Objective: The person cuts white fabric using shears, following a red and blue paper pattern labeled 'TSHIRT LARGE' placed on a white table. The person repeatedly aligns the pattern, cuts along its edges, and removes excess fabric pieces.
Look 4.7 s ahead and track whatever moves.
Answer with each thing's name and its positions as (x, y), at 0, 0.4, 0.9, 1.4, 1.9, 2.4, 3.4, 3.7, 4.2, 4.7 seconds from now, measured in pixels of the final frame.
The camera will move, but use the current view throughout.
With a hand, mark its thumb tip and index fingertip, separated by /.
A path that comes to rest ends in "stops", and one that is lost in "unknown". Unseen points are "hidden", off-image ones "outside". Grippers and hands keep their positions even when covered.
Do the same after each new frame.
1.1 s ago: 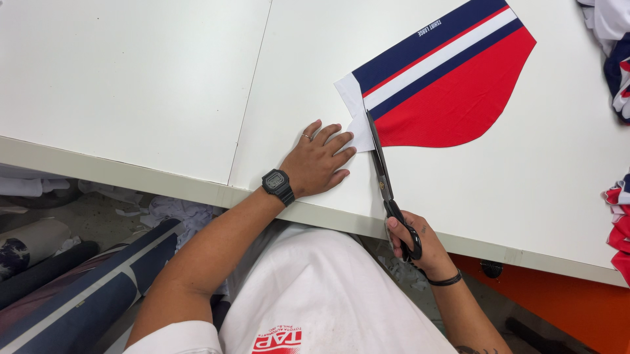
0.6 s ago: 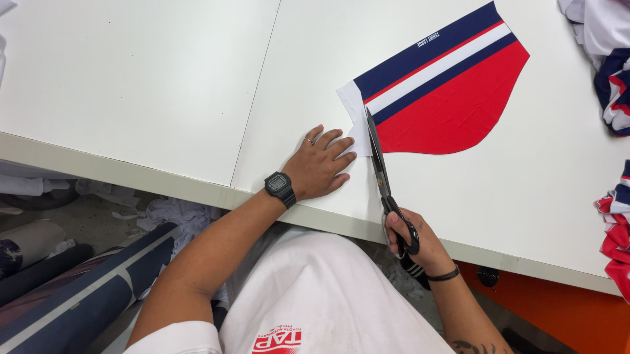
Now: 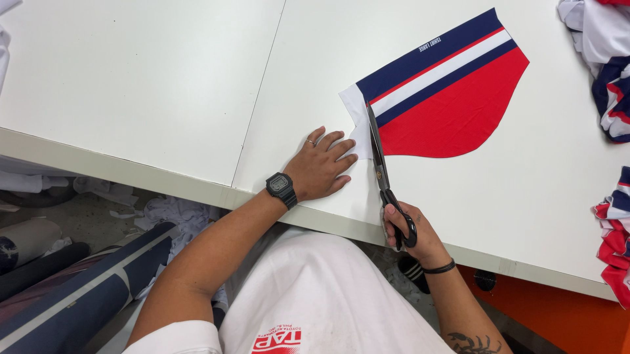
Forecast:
black-handled fabric shears: (386, 190) (385, 190) (384, 184) (383, 182) (383, 179) (385, 148) (379, 139) (376, 134) (368, 139) (407, 159)
white fabric scrap: (357, 120) (357, 121) (357, 121) (356, 122) (339, 120) (331, 113) (329, 107) (328, 105) (310, 117) hidden
left hand: (348, 179)/(352, 158) (348, 178)/(353, 157) (348, 180)/(353, 157) (348, 180)/(353, 157) (341, 139)/(337, 114) (328, 128)/(321, 102) (325, 124)/(317, 98) (326, 121)/(318, 95) (306, 121)/(302, 116) (186, 269)/(167, 261)
right hand: (387, 202)/(389, 224) (383, 203)/(387, 224) (387, 197)/(388, 217) (382, 195)/(386, 213) (393, 194)/(392, 213) (395, 160)/(399, 178) (387, 152)/(397, 170) (385, 146)/(393, 163) (377, 158)/(384, 167) (400, 192)/(419, 171)

